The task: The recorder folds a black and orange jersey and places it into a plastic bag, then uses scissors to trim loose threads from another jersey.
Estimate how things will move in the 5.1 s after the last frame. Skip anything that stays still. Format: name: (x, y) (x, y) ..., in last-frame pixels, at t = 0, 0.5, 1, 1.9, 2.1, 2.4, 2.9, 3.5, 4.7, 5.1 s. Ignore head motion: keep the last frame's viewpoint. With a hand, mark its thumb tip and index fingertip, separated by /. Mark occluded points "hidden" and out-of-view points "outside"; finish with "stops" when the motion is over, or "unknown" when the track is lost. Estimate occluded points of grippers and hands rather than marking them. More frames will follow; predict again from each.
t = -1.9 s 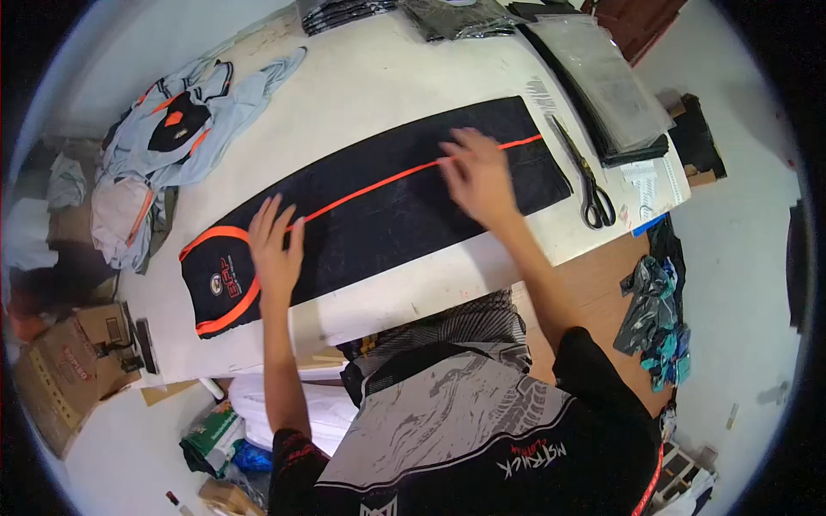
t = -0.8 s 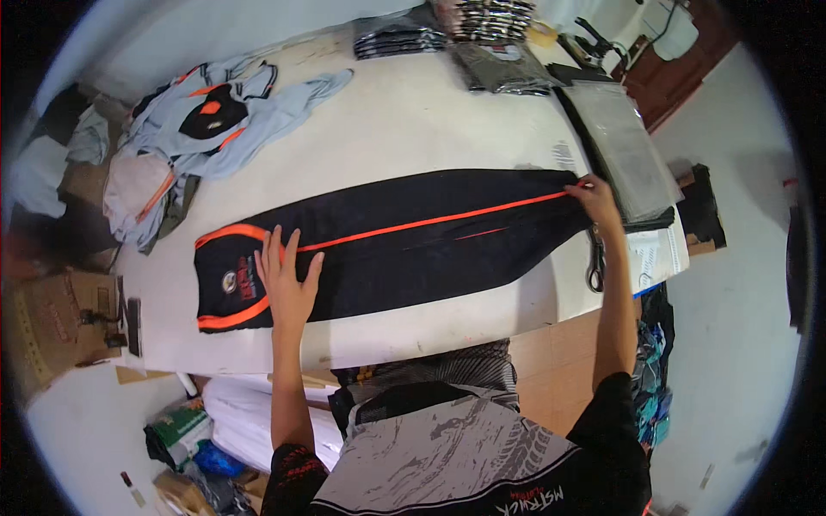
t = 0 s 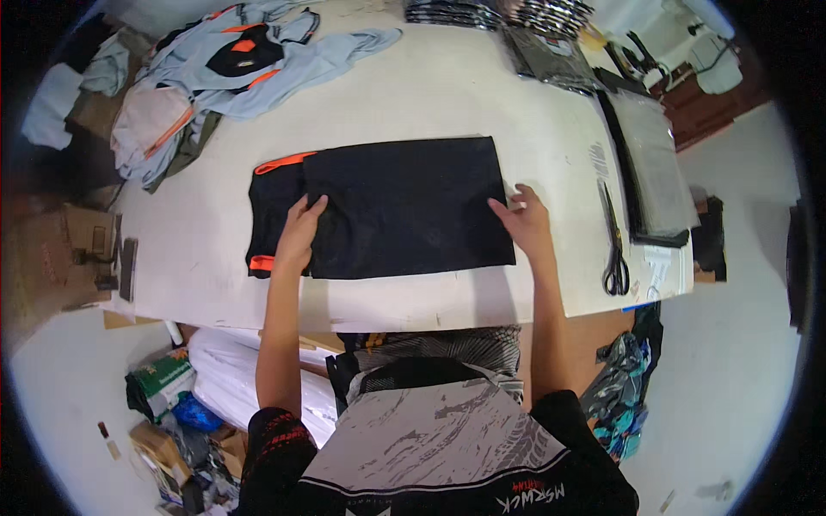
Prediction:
black and orange jersey: (385, 209) (444, 188) (450, 192) (456, 193) (456, 199) (456, 204) (454, 206) (455, 214) (458, 217) (451, 216)
left hand: (322, 196)/(309, 198) (381, 236)/(375, 210) (386, 277)/(385, 261) (389, 199)/(386, 209) (386, 216)/(380, 226) (383, 229)/(379, 235) (379, 247)/(376, 258) (378, 281)/(371, 287) (396, 306)/(394, 284) (385, 178)/(372, 161)
right hand: (489, 198)/(508, 185) (504, 173)/(516, 155) (502, 239)/(507, 220) (523, 223)/(517, 229) (513, 244)/(515, 246) (509, 255)/(510, 267) (516, 268)/(507, 272) (513, 296)/(522, 304) (492, 324)/(500, 303) (527, 175)/(533, 168)

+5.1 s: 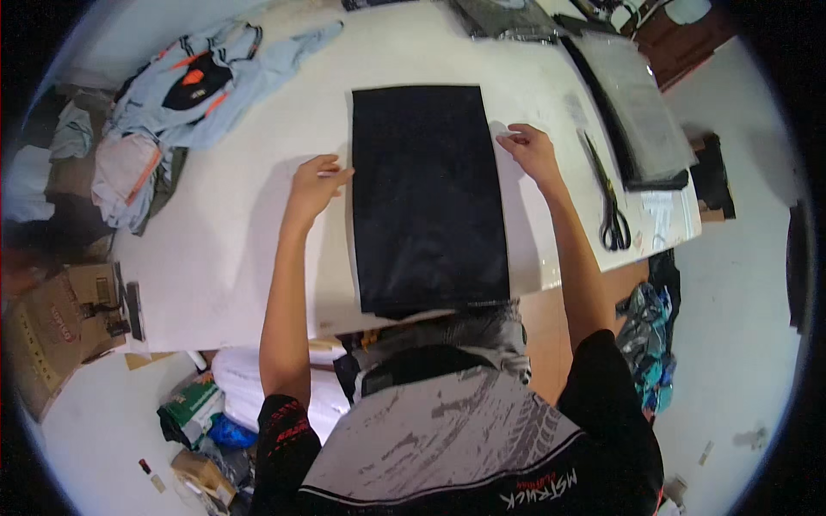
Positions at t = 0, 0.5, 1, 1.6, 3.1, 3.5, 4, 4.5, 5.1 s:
black and orange jersey: (427, 196) (427, 202) (416, 145) (421, 173) (427, 228) (432, 231) (428, 232) (422, 228) (427, 255)
left hand: (350, 172)/(336, 157) (363, 110)/(356, 101) (329, 69)/(324, 62) (356, 233)/(354, 221) (374, 154)/(375, 154) (375, 161)/(379, 158) (375, 157)/(374, 159) (363, 167)/(357, 167) (341, 247)/(333, 238)
right hand: (500, 138)/(507, 130) (476, 103)/(474, 92) (485, 58)/(485, 50) (499, 219)/(498, 208) (473, 155)/(476, 149) (475, 156)/(477, 150) (474, 157)/(476, 151) (496, 169)/(502, 164) (486, 200)/(491, 186)

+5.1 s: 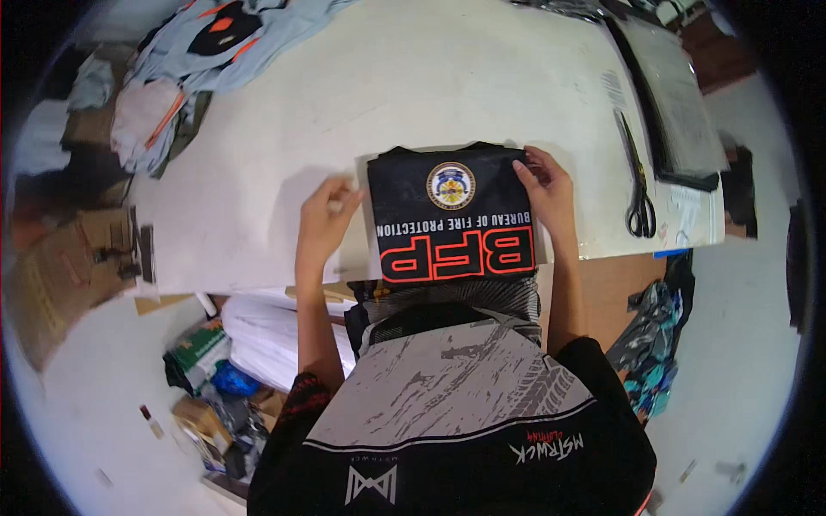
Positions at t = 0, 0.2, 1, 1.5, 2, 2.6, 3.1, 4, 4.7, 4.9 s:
black and orange jersey: (452, 214) (453, 213) (451, 216) (446, 211) (445, 212) (422, 104) (419, 135) (436, 171) (447, 172) (448, 166)
left hand: (364, 196)/(357, 188) (386, 171)/(378, 155) (377, 168)/(371, 164) (373, 167)/(365, 168) (374, 184)/(364, 170) (344, 122)/(341, 103) (368, 223)/(362, 210) (357, 198)/(349, 192) (363, 160)/(360, 137) (359, 148)/(362, 132)
right hand: (517, 165)/(524, 152) (512, 154)/(512, 140) (500, 148)/(497, 140) (493, 145)/(499, 136) (487, 153)/(491, 136) (520, 105)/(515, 79) (512, 196)/(516, 172) (501, 228)/(512, 204) (534, 213)/(533, 188) (542, 167)/(537, 149)

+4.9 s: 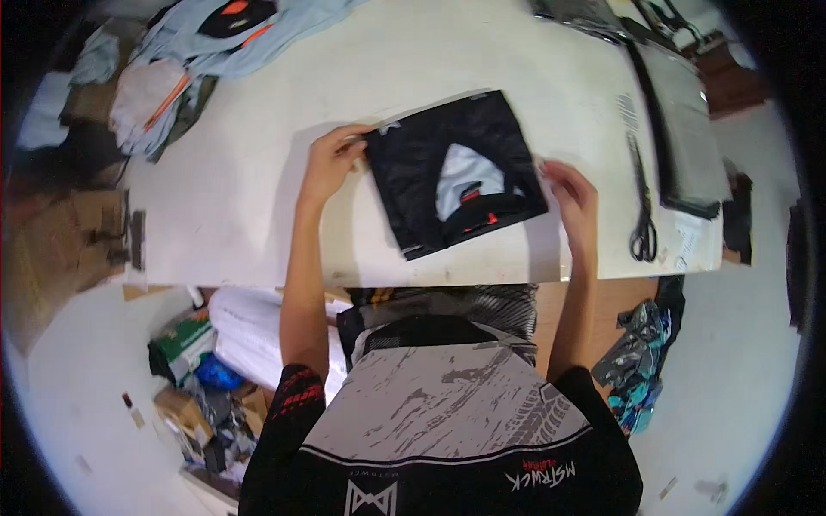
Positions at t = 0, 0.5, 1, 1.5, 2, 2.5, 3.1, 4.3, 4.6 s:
left hand: (365, 146)/(369, 130) (363, 140)/(358, 142) (368, 153)/(360, 157) (364, 151)/(358, 155) (386, 198)/(377, 201) (389, 212)/(379, 214) (431, 161)/(411, 126) (437, 123)/(423, 89) (446, 141)/(432, 105)
right hand: (548, 181)/(545, 163) (516, 124)/(509, 112) (506, 113)/(504, 112) (504, 112)/(504, 111) (519, 164)/(528, 170) (525, 202)/(537, 203) (486, 160)/(502, 129) (479, 123)/(495, 99) (457, 145)/(480, 111)

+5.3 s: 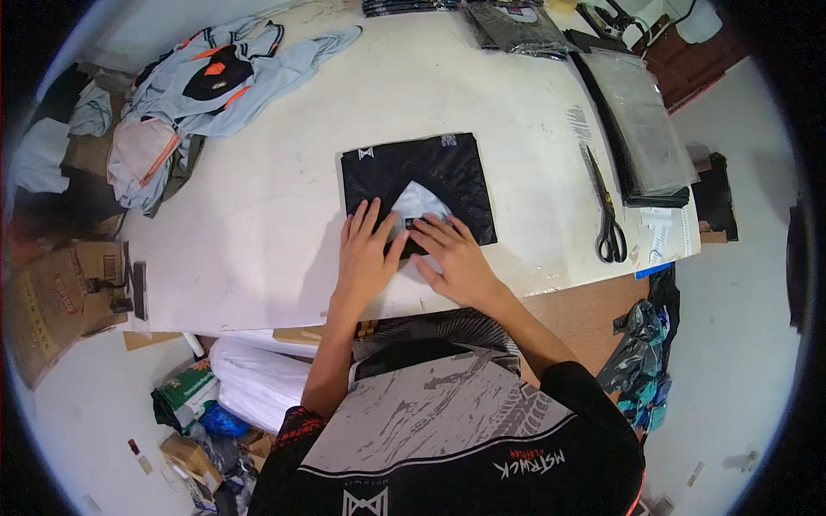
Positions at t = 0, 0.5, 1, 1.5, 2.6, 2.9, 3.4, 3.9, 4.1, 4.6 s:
clear plastic bag: (641, 123) (641, 123) (641, 123) (640, 118) (433, 180) (427, 183) (396, 181) stops
left hand: (400, 234)/(391, 206) (411, 188)/(392, 156) unknown
right hand: (420, 256)/(416, 226) (419, 183)/(440, 148) (634, 153)/(648, 148) (638, 162)/(640, 162) (470, 291)/(465, 269) (438, 269)/(445, 234) (367, 266)/(368, 226) (365, 271)/(368, 228) stops

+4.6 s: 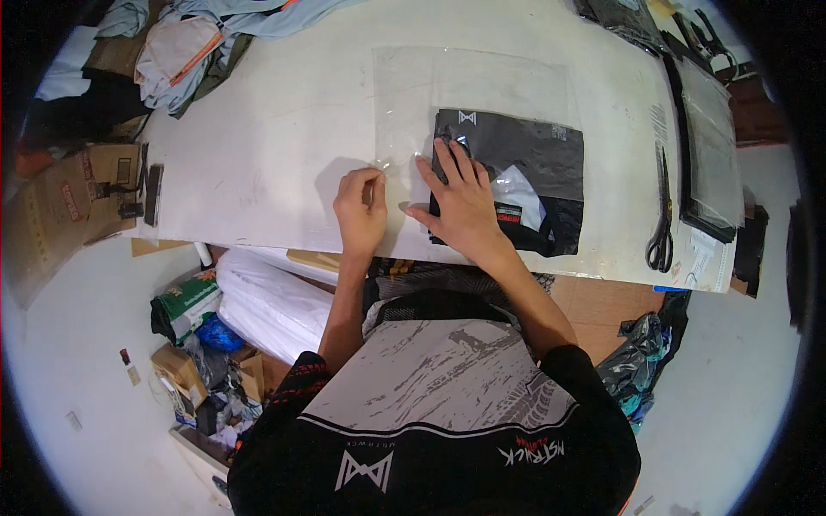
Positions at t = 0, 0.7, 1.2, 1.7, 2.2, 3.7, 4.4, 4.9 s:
clear plastic bag: (471, 123) (460, 103) (461, 97) (460, 101) (465, 107) outside (555, 57) (529, 51)
left hand: (382, 180)/(379, 174) (381, 173)/(377, 161) (359, 152)/(355, 156) (365, 115)/(356, 121) (377, 108)/(367, 93) outside (532, 97)/(551, 79) (543, 109)/(560, 91)
right hand: (412, 209)/(424, 161) (409, 139)/(407, 104) (400, 142)/(402, 106) (398, 145)/(402, 106) (397, 102)/(399, 69) outside (494, 67)/(513, 29) (491, 59)/(511, 27)

